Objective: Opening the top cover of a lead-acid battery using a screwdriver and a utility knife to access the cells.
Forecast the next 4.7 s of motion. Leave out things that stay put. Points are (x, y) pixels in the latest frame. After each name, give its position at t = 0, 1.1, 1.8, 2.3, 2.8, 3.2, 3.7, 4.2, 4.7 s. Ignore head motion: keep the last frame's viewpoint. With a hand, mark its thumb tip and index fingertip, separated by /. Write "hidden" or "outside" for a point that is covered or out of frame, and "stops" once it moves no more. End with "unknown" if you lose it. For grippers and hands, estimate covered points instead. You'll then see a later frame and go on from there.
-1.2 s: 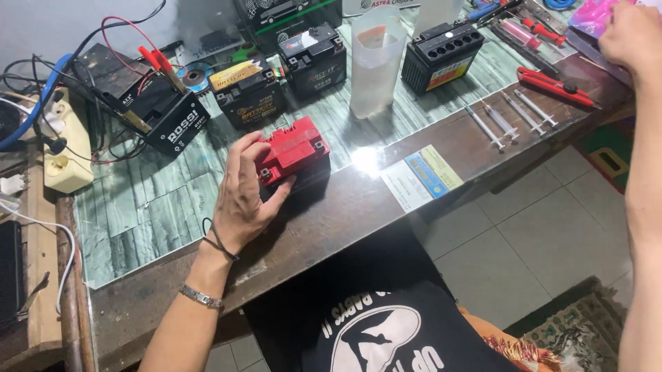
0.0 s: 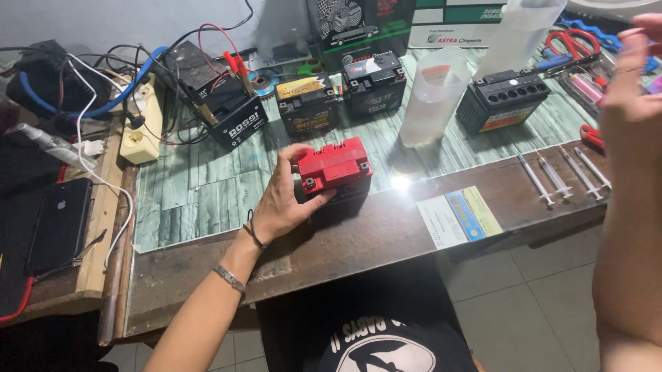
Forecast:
red-topped black battery: (336, 174) (310, 184) hidden hidden outside (436, 9) (423, 41) (415, 58) (415, 58)
left hand: (335, 196)/(307, 145) (324, 218)/(307, 139) (298, 156)/(316, 150) (321, 167)/(325, 159) (330, 176)/(325, 161) (322, 173)/(323, 163) (320, 169)/(323, 161) (320, 170)/(321, 159) (318, 175)/(317, 154)

